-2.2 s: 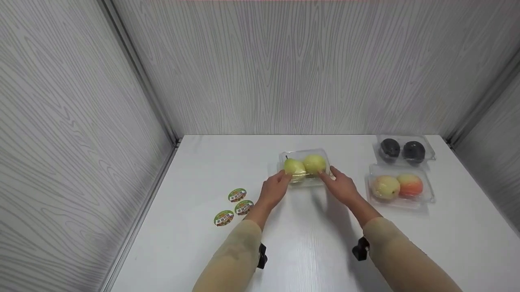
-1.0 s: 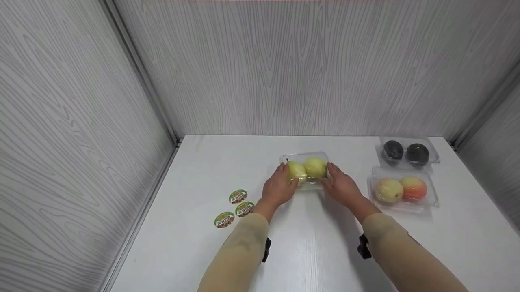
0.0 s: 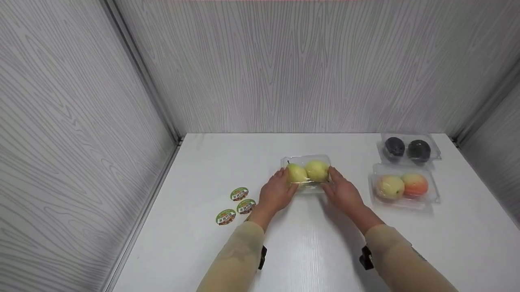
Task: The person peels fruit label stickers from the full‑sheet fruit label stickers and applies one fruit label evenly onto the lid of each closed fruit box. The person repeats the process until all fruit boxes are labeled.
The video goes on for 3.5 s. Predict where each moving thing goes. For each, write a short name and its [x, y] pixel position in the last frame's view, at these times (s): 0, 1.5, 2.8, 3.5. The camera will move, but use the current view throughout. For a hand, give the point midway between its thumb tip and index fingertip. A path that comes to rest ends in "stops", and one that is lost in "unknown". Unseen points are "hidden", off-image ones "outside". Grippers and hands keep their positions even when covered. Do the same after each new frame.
clear plastic box of yellow pears: [307, 174] hidden [310, 187] [311, 190]

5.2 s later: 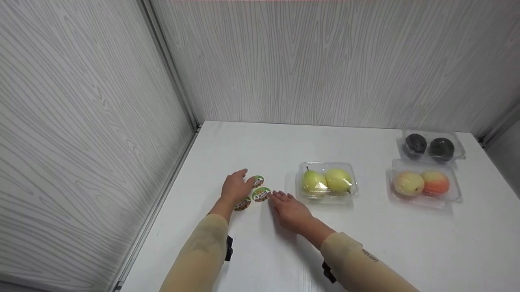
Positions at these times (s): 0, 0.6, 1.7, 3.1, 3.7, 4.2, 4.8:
white backing sheet with fruit labels: [245, 200] [245, 200] [247, 200] [253, 194] [250, 197] [246, 211] [259, 189]
oval green fruit label sticker: [256, 182] [256, 182] [257, 180] [261, 177] [256, 179] [254, 184] [257, 164]
left hand: [247, 170] [250, 170] [254, 170] [266, 163] [260, 165] [251, 167] [250, 149]
right hand: [268, 197] [269, 200] [270, 200] [270, 200] [269, 199] [269, 195] [276, 178]

